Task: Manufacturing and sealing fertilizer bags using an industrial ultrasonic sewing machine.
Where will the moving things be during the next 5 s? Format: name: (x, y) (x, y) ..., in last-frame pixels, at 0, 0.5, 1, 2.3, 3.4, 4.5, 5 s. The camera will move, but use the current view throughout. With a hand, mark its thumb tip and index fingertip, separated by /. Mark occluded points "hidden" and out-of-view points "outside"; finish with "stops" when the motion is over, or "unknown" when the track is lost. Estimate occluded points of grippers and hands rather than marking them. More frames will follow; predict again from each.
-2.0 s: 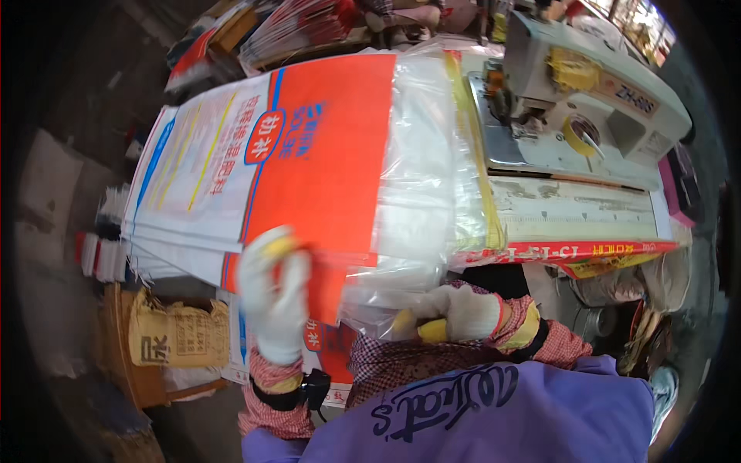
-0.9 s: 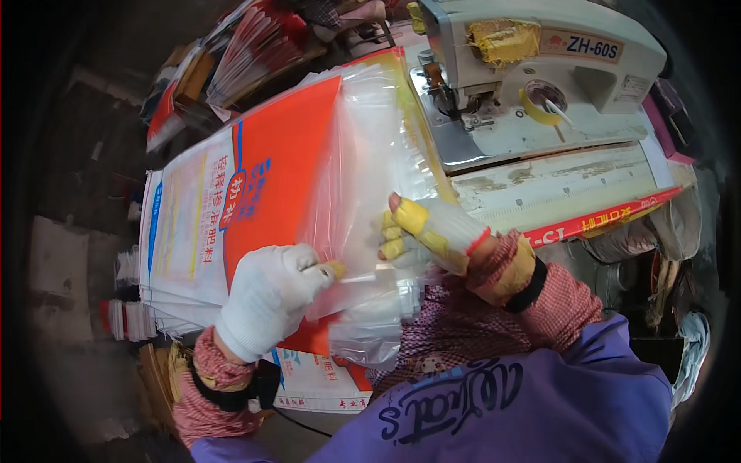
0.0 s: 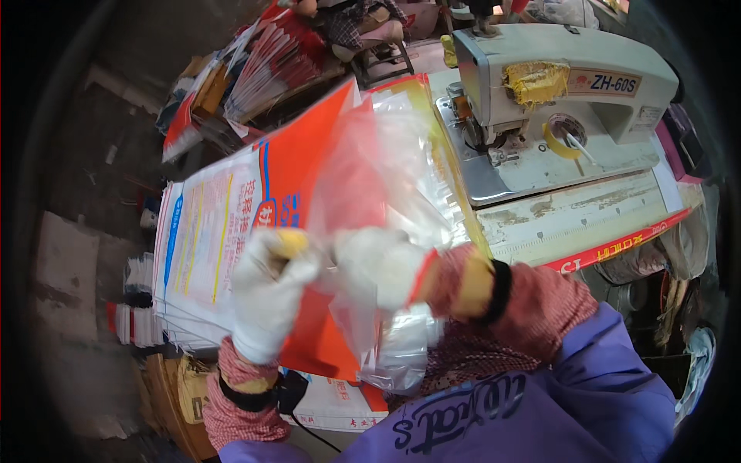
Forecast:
red and white fertilizer bag with clear liner: (272, 220) (280, 226) (274, 208) (295, 253) (304, 266) (407, 295) (379, 220)
left hand: (311, 262)/(304, 253) (359, 236)/(353, 192) (380, 246)/(389, 178) outside (332, 16)/(325, 11) (441, 148)/(438, 148) (402, 45)/(413, 44)
right hand: (355, 264)/(346, 255) (346, 203)/(334, 183) (319, 274)/(310, 247) (375, 351)/(367, 357) (421, 234)/(425, 214) (531, 318)/(537, 295) (481, 198)/(481, 172)

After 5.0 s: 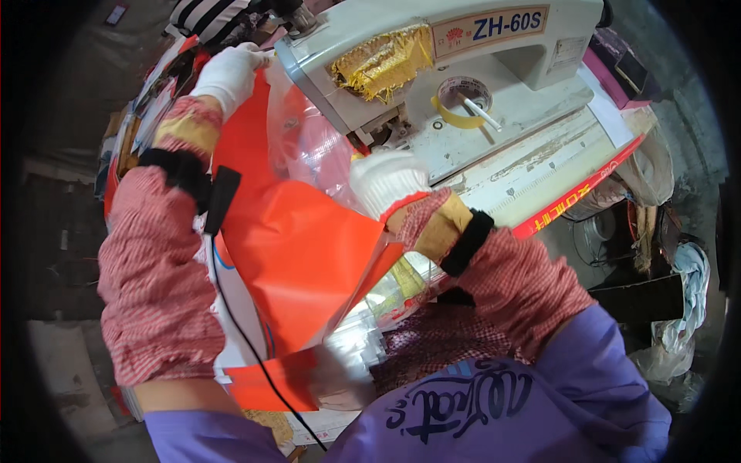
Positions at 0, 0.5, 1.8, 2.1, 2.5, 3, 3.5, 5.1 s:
red and white fertilizer bag with clear liner: (289, 255) (276, 190) (269, 274) (295, 284) (267, 261) (250, 261) (250, 211) (247, 238)
left hand: (251, 71)/(263, 63) (420, 224)/(430, 206) (415, 418)/(410, 414) (407, 409)/(405, 397) (429, 394)/(421, 384) (410, 383)/(399, 383) (396, 351)/(378, 342) (350, 257)/(330, 226)
right hand: (370, 209)/(363, 181) (373, 179)/(372, 165) (358, 276)/(361, 275) (382, 199)/(384, 180) (358, 211)/(357, 206) (375, 192)/(384, 187) (375, 191)/(368, 218) (412, 273)/(407, 223)

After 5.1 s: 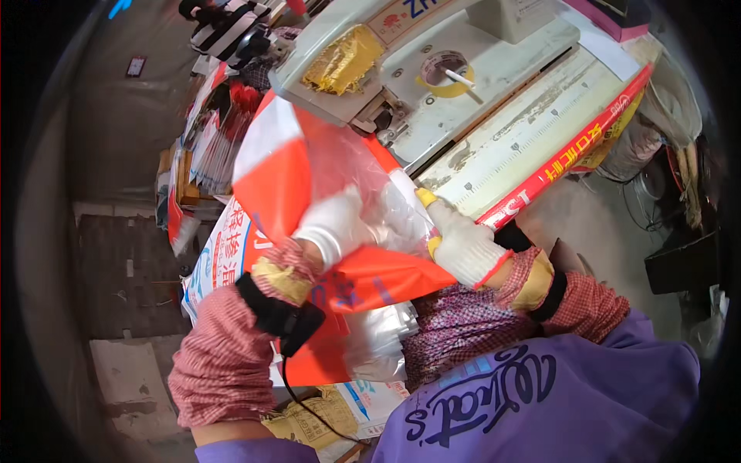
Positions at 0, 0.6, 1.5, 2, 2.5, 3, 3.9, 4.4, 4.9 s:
red and white fertilizer bag with clear liner: (284, 220) (273, 224) (277, 224) (263, 190) (216, 230) (207, 261) (271, 321) (272, 330) (303, 335)
left hand: (375, 229)/(357, 205) (353, 240)/(347, 237) (420, 312)/(406, 296) (397, 212)/(397, 204) (282, 307)/(281, 305) (258, 317)/(220, 287) (254, 367)/(251, 360) (268, 398)/(278, 387) (363, 411)/(363, 403)
right hand: (433, 239)/(424, 193) (408, 197)/(409, 182) (412, 202)/(421, 205) (403, 198)/(411, 206) (371, 182)/(365, 166) (273, 184)/(261, 171) (313, 157)/(302, 149) (337, 231)/(325, 205) (390, 228)/(364, 210)

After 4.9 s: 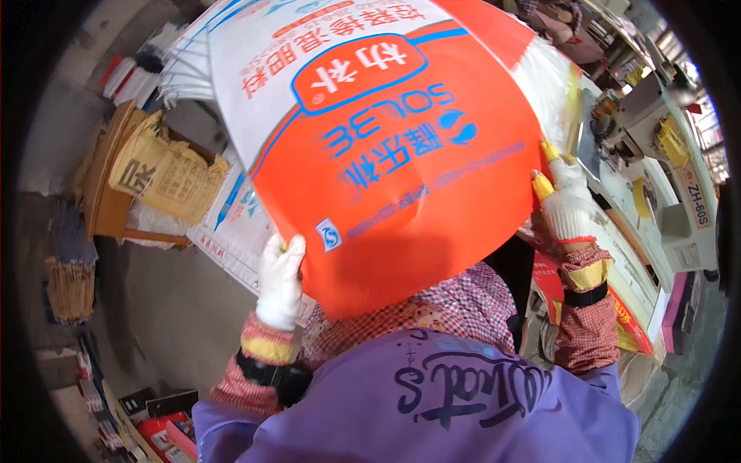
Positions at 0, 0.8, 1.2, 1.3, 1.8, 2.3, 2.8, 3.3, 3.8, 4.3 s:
red and white fertilizer bag with clear liner: (365, 104) (296, 164) (276, 215) (268, 227) (294, 221) (284, 215) (319, 230) stops
red and white fertilizer bag with clear liner: (492, 29) (492, 29) (492, 29) (492, 29) (492, 29) (492, 29) (492, 29) (446, 23) (444, 24) (436, 25)
left hand: (298, 237)/(304, 227) (307, 287)/(311, 287) (321, 316)/(320, 317) (322, 313)/(322, 315) (325, 307)/(317, 301) (305, 288)/(297, 285) (352, 111)/(355, 89) (466, 152)/(465, 142) (484, 57)/(486, 47) (484, 130)/(487, 130)
right hand: (539, 173)/(546, 143) (470, 247)/(456, 234) (382, 197)/(379, 190) (376, 198)/(370, 188) outside outside outside (559, 199)/(549, 195) (549, 192)/(538, 193) (556, 134)/(538, 140)

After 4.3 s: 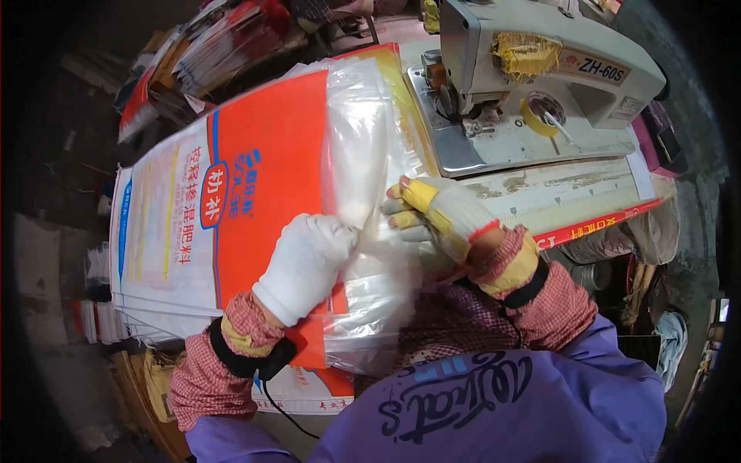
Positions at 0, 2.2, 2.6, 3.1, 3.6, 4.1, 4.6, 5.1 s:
red and white fertilizer bag with clear liner: (237, 197) (227, 221) (210, 239) (253, 239) (248, 253) (245, 257) (258, 269) (338, 280)
left hand: (344, 250)/(346, 245) (266, 90)/(293, 57) outside outside outside outside (353, 19)/(344, 19) (414, 99)/(422, 90)
right hand: (403, 183)/(396, 196) (280, 217)/(273, 201) (347, 315)/(339, 323) (465, 213)/(470, 188) (449, 217)/(444, 194) (434, 237)/(421, 204) (397, 230)/(386, 213) (513, 275)/(504, 261)

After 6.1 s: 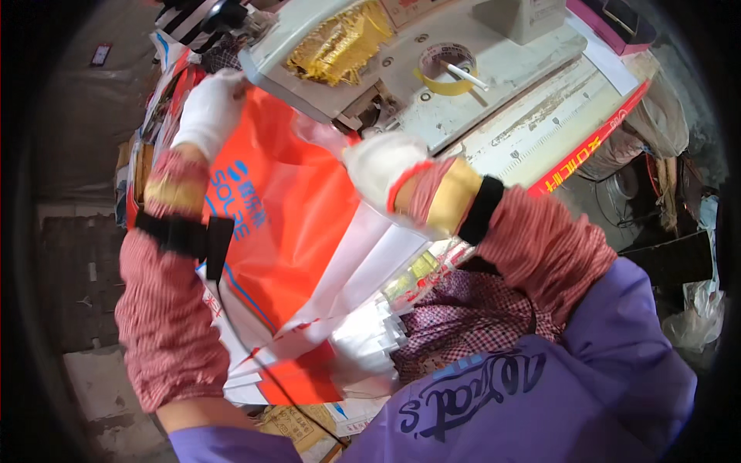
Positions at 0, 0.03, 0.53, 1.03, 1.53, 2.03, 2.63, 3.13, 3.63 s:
red and white fertilizer bag with clear liner: (278, 243) (282, 243) (278, 212) (275, 224) (292, 265) (268, 240) (252, 244) (247, 257) (272, 248)
left hand: (238, 87)/(245, 79) (247, 97)/(254, 91) (434, 275)/(447, 261) (341, 375)/(305, 364) (449, 419)/(439, 415) (384, 387)/(379, 386) (397, 392)/(396, 378) (398, 378)/(393, 371) (400, 387)/(387, 378)
right hand: (359, 177)/(348, 150) (363, 176)/(354, 157) (364, 171)/(360, 168) (368, 180)/(363, 167) (394, 225)/(386, 206) (370, 182)/(371, 173) (357, 147)/(367, 136) (319, 212)/(317, 206) (371, 187)/(376, 173)

